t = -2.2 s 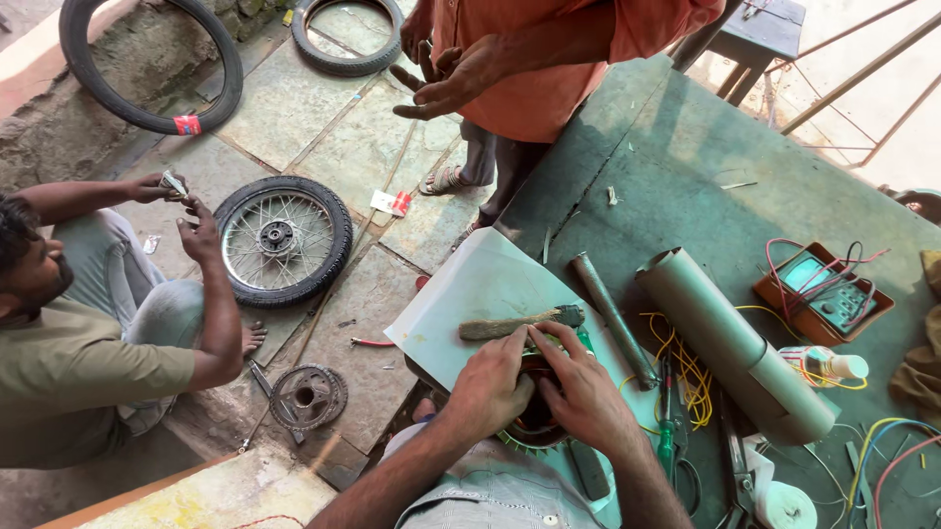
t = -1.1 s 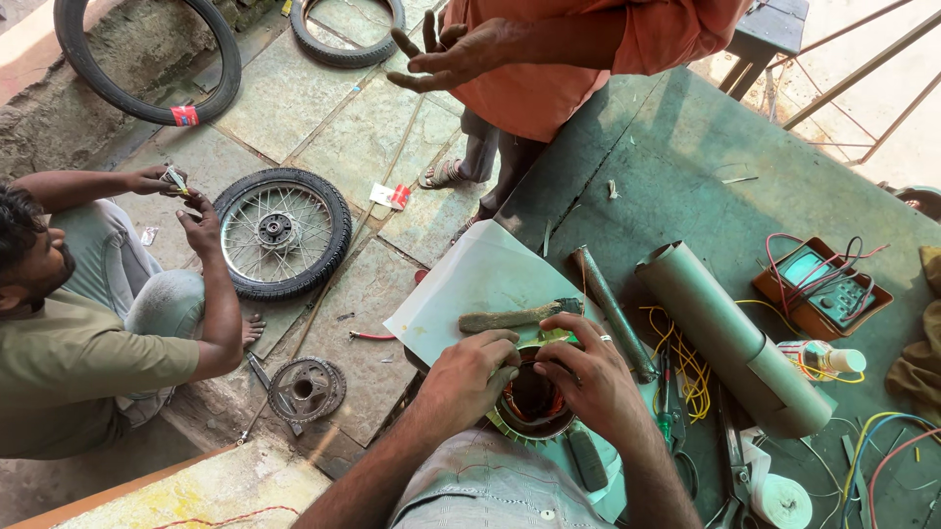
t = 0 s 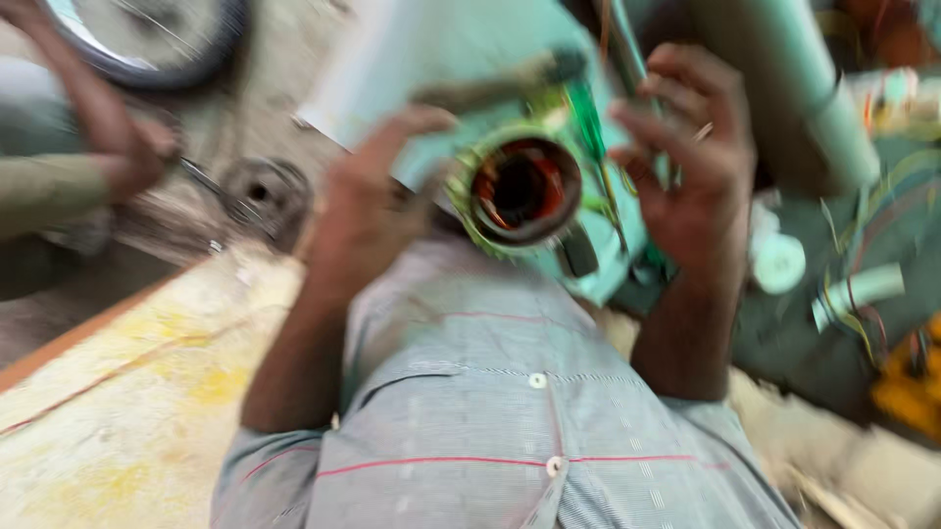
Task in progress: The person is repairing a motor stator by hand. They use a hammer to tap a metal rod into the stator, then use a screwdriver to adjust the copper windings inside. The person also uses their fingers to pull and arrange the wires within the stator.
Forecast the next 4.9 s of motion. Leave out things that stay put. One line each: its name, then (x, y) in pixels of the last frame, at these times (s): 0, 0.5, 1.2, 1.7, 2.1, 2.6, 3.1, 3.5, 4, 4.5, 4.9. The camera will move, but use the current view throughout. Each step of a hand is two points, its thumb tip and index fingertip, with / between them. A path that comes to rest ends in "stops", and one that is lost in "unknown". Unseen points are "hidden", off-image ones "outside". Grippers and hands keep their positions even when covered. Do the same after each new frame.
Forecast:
green motor stator with copper windings: (518, 188) (518, 188) (495, 210) (483, 217) (482, 208) (533, 210) (480, 276) (480, 276) (550, 218) (568, 214) (565, 163)
left hand: (451, 180)/(444, 131) (451, 164)/(441, 115) (493, 165)/(496, 150) (469, 173)/(491, 161) (500, 181)/(491, 163) (533, 209)/(538, 118) outside (537, 139)/(554, 79) (604, 173)/(609, 127) (638, 152)/(639, 130) (600, 74)/(610, 70)
right hand: (603, 158)/(618, 124) (627, 175)/(637, 142) (517, 165)/(527, 145) (521, 166)/(526, 151) (530, 183)/(544, 147) (603, 185)/(639, 140) outside outside (691, 173)/(701, 163) (695, 218)/(707, 216) (768, 243)/(775, 257)

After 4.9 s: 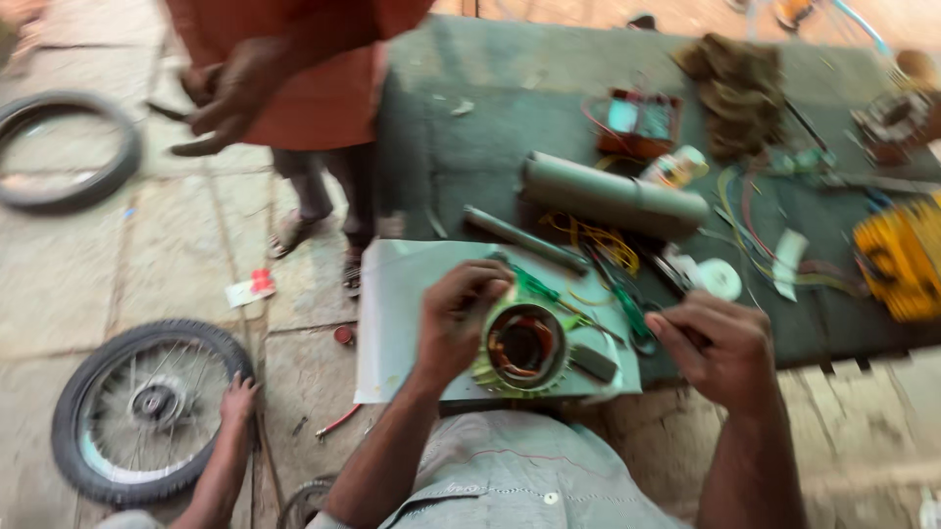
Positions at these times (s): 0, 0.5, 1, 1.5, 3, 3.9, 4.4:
green motor stator with copper windings: (523, 347) (523, 347) (442, 327) (480, 322) (487, 315) stops
left hand: (504, 281)/(508, 276) (323, 322)/(318, 319) (420, 371)/(397, 331) (427, 388)/(415, 374) (422, 347)/(418, 333) (388, 368)/(389, 365) (397, 348)/(397, 344)
right hand: (650, 312)/(659, 317) (669, 333)/(678, 335) (509, 377)/(513, 368) (489, 379)/(480, 366) (486, 379)/(464, 371) (639, 305)/(637, 302) (561, 335)/(567, 330)

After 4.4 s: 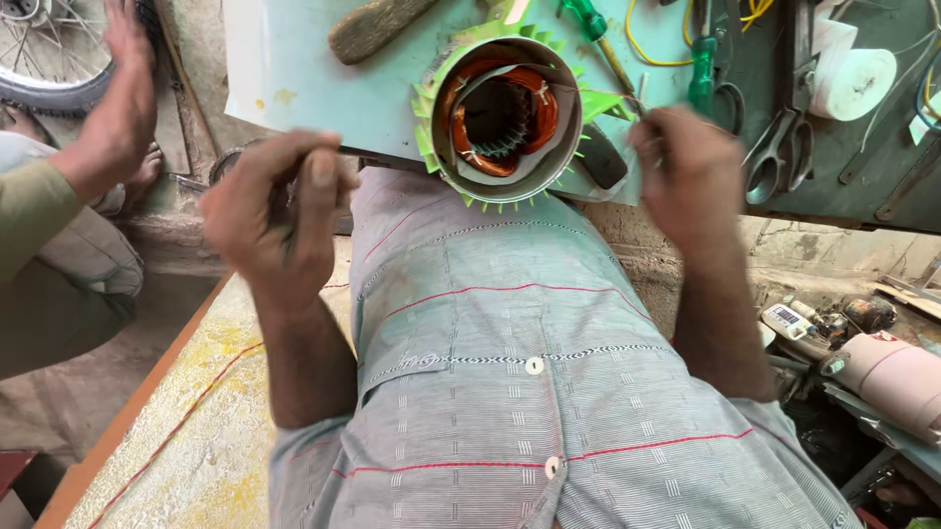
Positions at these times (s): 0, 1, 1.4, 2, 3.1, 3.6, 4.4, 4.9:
green motor stator with copper windings: (500, 113) (545, 121) (552, 111) (537, 115) (468, 109) (438, 114) (436, 110) (458, 119)
flat dark grey sharpening stone: (600, 156) (612, 199) (585, 192) (556, 207) (602, 52) stops
left hand: (321, 146)/(325, 135) (553, 81)/(537, 16) (557, 75)/(539, 6) (545, 88)/outside (445, 201)/(424, 183) (451, 194)/(415, 186) (451, 206)/(416, 183) (462, 239)/(438, 181)
right hand: (634, 128)/(649, 121) (664, 234)/(633, 199) (610, 207)/(574, 178) (614, 230)/(589, 199) (594, 146)/(607, 124) (492, 179)/(483, 159) (499, 170)/(478, 148) (502, 234)/(493, 169)

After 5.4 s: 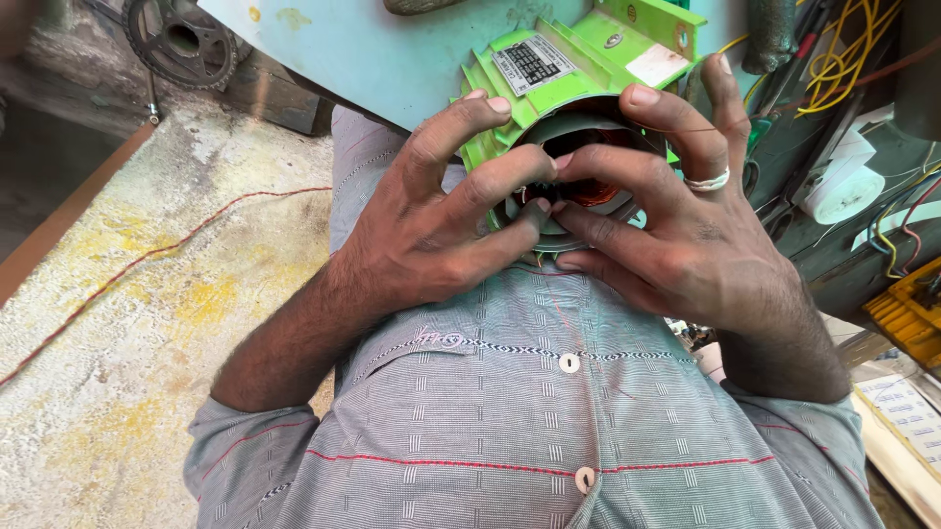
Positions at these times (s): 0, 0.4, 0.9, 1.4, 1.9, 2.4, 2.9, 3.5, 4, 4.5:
green motor stator with copper windings: (576, 147) (578, 146) (583, 150) (566, 160) (567, 163) (587, 173) (561, 154) (548, 158) (561, 159) (547, 161)
left hand: (513, 227)/(517, 219) (516, 212)/(514, 212) (502, 215)/(511, 212) (505, 222)/(524, 211) (500, 220)/(513, 213) (522, 277)/(516, 223) (530, 226)/(518, 158) (521, 216)/(505, 149) (470, 205)/(440, 174) (539, 113)/(544, 10)
right hand: (562, 273)/(562, 221) (552, 280)/(559, 206) (566, 282)/(565, 217) (584, 234)/(573, 219) (574, 236)/(573, 220) (695, 199)/(711, 161) (578, 188)/(557, 146) (554, 176)/(533, 147) (603, 150)/(675, 28) (590, 125)/(571, 75)

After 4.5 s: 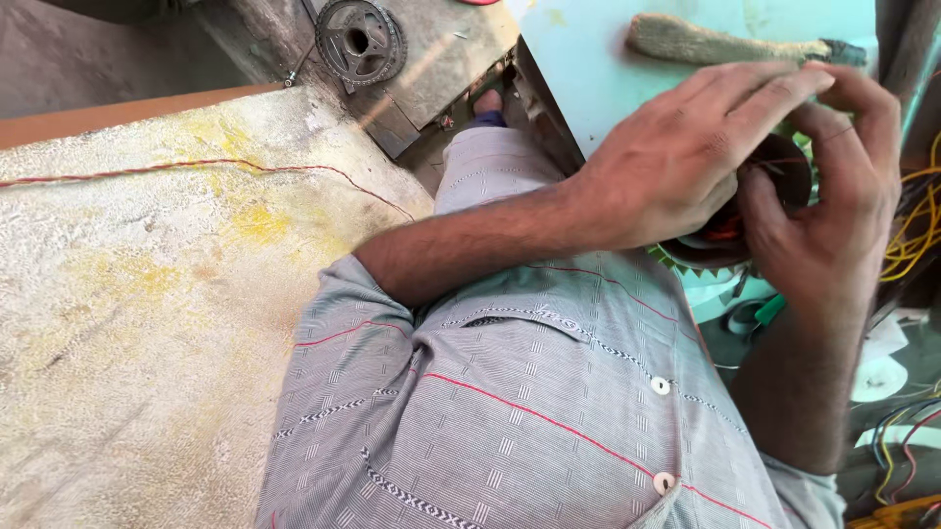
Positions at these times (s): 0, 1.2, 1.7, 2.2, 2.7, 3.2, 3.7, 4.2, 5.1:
green motor stator with copper windings: (731, 188) (752, 188) (754, 190) (756, 192) (770, 183) (758, 192) (744, 188) (740, 189) (749, 198)
left hand: (740, 152)/(818, 72) (667, 245)/(700, 99) (700, 253)/(751, 92) (695, 259)/(762, 96) (670, 226)/(740, 133) (685, 233)/(738, 178) (698, 248)/(772, 102) (686, 250)/(749, 98) (736, 175)/(751, 152)
right hand: (772, 178)/(792, 130) (801, 245)/(882, 170) (740, 267)/(886, 140) (725, 255)/(861, 124) (814, 247)/(869, 216) (743, 264)/(740, 247) (727, 265)/(727, 252) (721, 262)/(719, 252) (791, 214)/(804, 186)

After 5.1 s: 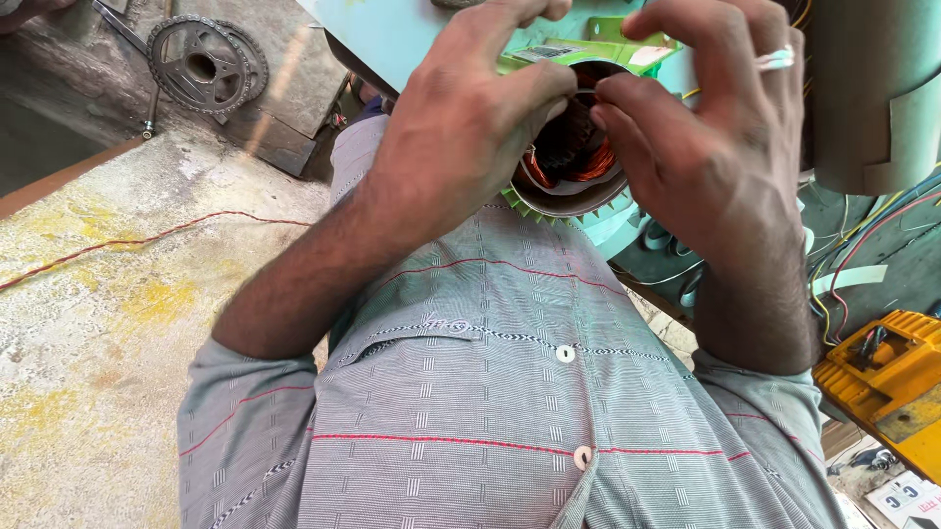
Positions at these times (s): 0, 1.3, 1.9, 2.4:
left hand: (553, 115)/(557, 86) (573, 111)/(575, 86) (561, 103)/(558, 88) (538, 89)/(529, 60)
right hand: (628, 136)/(626, 103) (632, 118)/(638, 96) (698, 121)/(673, 92) (786, 165)/(678, 109)

